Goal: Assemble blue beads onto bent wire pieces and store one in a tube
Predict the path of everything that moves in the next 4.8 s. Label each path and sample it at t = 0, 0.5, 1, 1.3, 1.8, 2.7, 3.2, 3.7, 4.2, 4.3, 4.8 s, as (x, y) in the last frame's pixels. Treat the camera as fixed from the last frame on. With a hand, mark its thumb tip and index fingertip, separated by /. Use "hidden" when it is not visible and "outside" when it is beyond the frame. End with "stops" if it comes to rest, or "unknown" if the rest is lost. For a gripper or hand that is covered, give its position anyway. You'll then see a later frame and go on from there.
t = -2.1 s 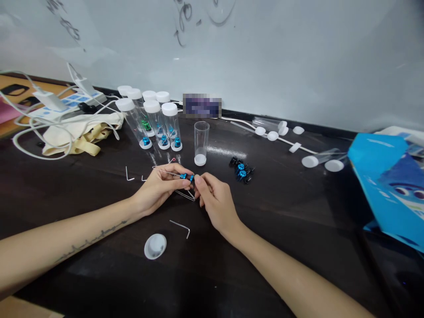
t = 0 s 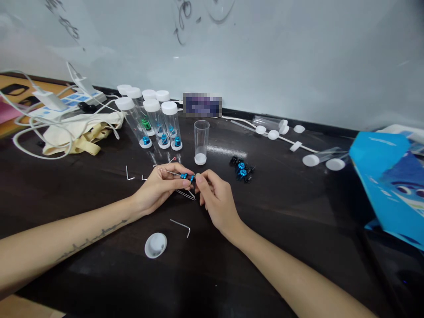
right hand: (197, 176)/(197, 189) (198, 175)/(199, 186) (198, 176)/(198, 186) (196, 179)/(198, 184) (196, 179)/(199, 184) (197, 176)/(197, 183) (198, 175)/(197, 182) (199, 174)/(198, 181) (204, 172)/(199, 178) stops

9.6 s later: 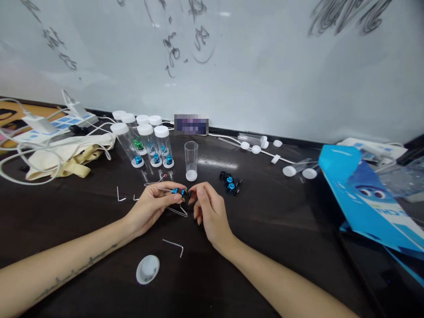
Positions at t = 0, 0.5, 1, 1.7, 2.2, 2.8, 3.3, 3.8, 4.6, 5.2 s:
right hand: (200, 186)/(192, 197) (199, 187)/(189, 196) (199, 186)/(190, 197) (199, 186)/(189, 195) (199, 186)/(188, 192) (199, 186)/(187, 191) (199, 187)/(187, 191) (199, 186)/(186, 192) (201, 185)/(189, 191) (201, 185)/(189, 189)

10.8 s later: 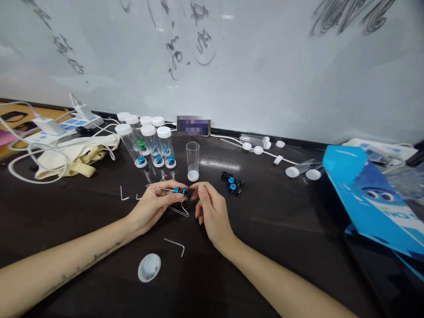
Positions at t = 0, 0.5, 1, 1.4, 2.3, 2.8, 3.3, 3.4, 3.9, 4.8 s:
right hand: (200, 186)/(189, 192) (200, 186)/(189, 191) (201, 186)/(188, 191) (201, 185)/(189, 192) (200, 186)/(188, 192) (201, 186)/(189, 191) (202, 185)/(189, 192) (202, 186)/(190, 195) (189, 192)/(189, 203) (189, 193)/(188, 202)

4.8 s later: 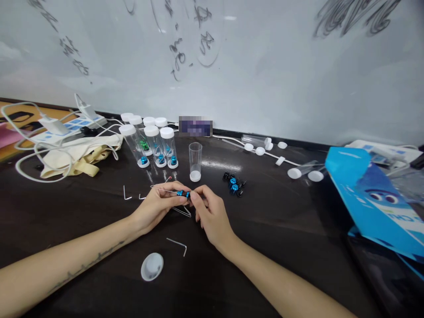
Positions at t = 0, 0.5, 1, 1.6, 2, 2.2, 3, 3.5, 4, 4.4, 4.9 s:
right hand: (191, 193)/(191, 202) (191, 198)/(193, 199) (192, 193)/(192, 205) (191, 195)/(193, 202) (196, 190)/(193, 203) (197, 189)/(193, 201) stops

